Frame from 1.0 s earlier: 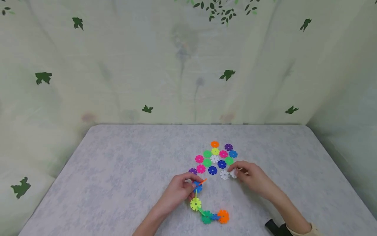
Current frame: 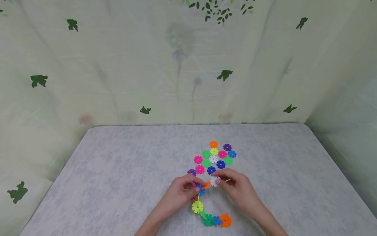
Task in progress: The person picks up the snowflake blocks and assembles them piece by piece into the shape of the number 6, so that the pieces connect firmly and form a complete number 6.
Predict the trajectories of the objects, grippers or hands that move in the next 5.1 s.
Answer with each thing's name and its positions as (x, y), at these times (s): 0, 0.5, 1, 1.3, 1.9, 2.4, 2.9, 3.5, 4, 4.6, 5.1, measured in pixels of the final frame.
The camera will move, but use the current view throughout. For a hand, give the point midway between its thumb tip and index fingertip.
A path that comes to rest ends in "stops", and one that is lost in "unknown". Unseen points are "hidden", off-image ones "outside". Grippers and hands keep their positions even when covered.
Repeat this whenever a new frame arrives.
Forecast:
multicolored snowflake block chain: (198, 207) (198, 208) (197, 209) (201, 211) (200, 214) (198, 216) (190, 216) (188, 216) (197, 218) (198, 223) (200, 224)
white snowflake block: (214, 181) (214, 181) (213, 185) (212, 182) (204, 183) (196, 184) (188, 184) (192, 183) (196, 184) (199, 188) (199, 188)
pink snowflake block: hidden hidden hidden hidden hidden hidden (196, 183) (201, 185) (208, 181) (205, 185) (204, 186)
left hand: (197, 187) (197, 188) (199, 189) (200, 186) (198, 184) (191, 181) (182, 183) (185, 181) (191, 182) (194, 186) (194, 187)
right hand: (208, 178) (208, 178) (207, 182) (206, 181) (202, 181) (203, 180) (192, 182) (197, 183) (203, 180) (201, 184) (201, 185)

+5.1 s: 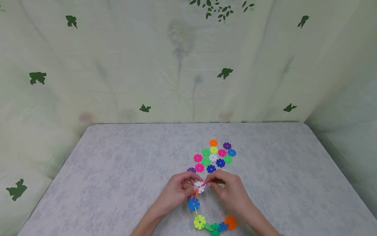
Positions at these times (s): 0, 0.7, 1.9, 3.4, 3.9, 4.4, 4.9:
multicolored snowflake block chain: (200, 222) (196, 220) (198, 220) (205, 225) stops
white snowflake block: (199, 187) (191, 186) (195, 186) (196, 193) (191, 200) (185, 201) (184, 201)
pink snowflake block: (204, 185) (198, 182) (201, 182) (201, 188) (196, 193) (189, 193) (188, 193)
white snowflake block: hidden (220, 174) (220, 175) (207, 182) (201, 187) (193, 187) (192, 186)
left hand: (194, 185) (189, 185) (193, 183) (196, 183) (197, 185) (189, 184) (186, 185)
right hand: (201, 183) (212, 175) (212, 174) (200, 180) (197, 185) (192, 170) (186, 171)

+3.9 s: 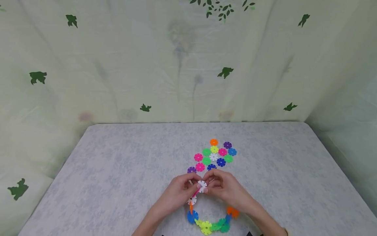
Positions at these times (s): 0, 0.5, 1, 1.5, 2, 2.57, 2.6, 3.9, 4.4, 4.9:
white snowflake block: (192, 199) (185, 201) (184, 200) (185, 201) (186, 199) stops
pink snowflake block: (197, 192) (190, 192) (188, 192) (189, 193) stops
white snowflake block: (202, 186) (194, 186) (192, 185) (194, 186) stops
purple snowflake block: (192, 170) (192, 170) (192, 170) (195, 170) (208, 175) (204, 182) stops
left hand: (197, 184) (189, 183) (186, 184) (187, 184) (189, 182) (192, 183) stops
right hand: (197, 184) (193, 169) (186, 171) (191, 169) (202, 174) (201, 181) (201, 181) (210, 170) (214, 162) (215, 164)

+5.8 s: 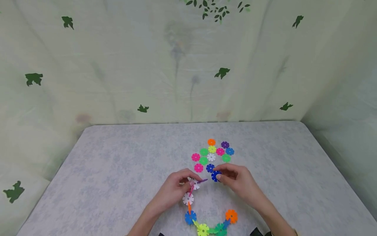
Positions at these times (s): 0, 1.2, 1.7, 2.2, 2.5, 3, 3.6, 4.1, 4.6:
multicolored snowflake block chain: (203, 230) (213, 233) (213, 232) (213, 233) (213, 233) (215, 233) (218, 234) stops
white snowflake block: (188, 199) (188, 218) (186, 217) (186, 219) (186, 219) (187, 220) (190, 223) (188, 222) (188, 226)
pink snowflake block: (191, 190) (189, 209) (186, 208) (186, 209) (186, 210) (187, 210) (190, 213) (187, 213) (186, 217)
white snowflake block: (195, 184) (192, 200) (188, 198) (186, 200) (186, 200) (187, 201) (189, 202) (185, 203) (184, 207)
purple snowflake block: (203, 181) (197, 194) (193, 193) hidden hidden hidden hidden hidden hidden
dark blue snowflake block: (216, 176) (203, 188) (198, 186) (197, 187) (197, 187) (197, 186) (198, 187) (193, 187) (190, 191)
dark blue snowflake block: (210, 168) (210, 168) (210, 168) (211, 169) (213, 174) (210, 180) (203, 184) (202, 184) (199, 187)
left hand: (192, 181) (197, 188) (193, 185) (192, 184) (192, 184) (191, 184) (193, 184) (189, 185) (188, 188)
right hand: (210, 174) (200, 183) (208, 169) (206, 170) (209, 172) (205, 178) (200, 184) (199, 179) (193, 167)

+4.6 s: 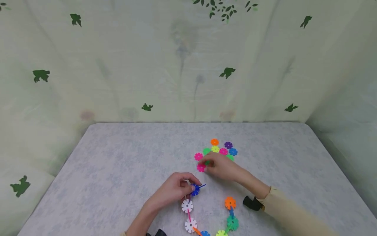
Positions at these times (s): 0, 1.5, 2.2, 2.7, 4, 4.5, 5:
pink snowflake block: (201, 168) (212, 182) (211, 183) stops
right hand: (197, 167) (206, 180) (206, 181) (205, 183) (204, 184) (206, 179) (224, 155)

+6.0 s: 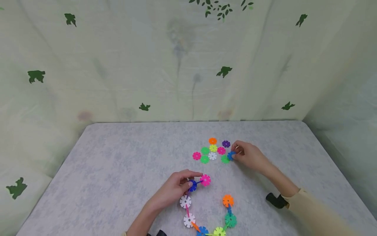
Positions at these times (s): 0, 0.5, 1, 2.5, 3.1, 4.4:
multicolored snowflake block chain: (220, 232) (219, 231) (220, 230) (229, 229) (232, 228) (224, 205)
white snowflake block: (189, 220) (189, 219) (190, 218) (198, 228) (200, 228) (198, 213)
pink snowflake block: (187, 211) (187, 210) (187, 209) (194, 219) (196, 220) (192, 209)
white snowflake block: (186, 202) (185, 200) (186, 200) (190, 210) (190, 211) (186, 202)
purple snowflake block: hidden (188, 192) (188, 191) (192, 202) (191, 202) (186, 196)
pink snowflake block: (206, 180) (205, 178) (204, 176) (202, 178) (200, 180) (195, 179)
light blue snowflake block: (232, 156) (224, 169) (215, 178) (210, 178) (209, 179) (205, 179)
right hand: (227, 154) (219, 168) (211, 179) (207, 179) (217, 192) (210, 179)

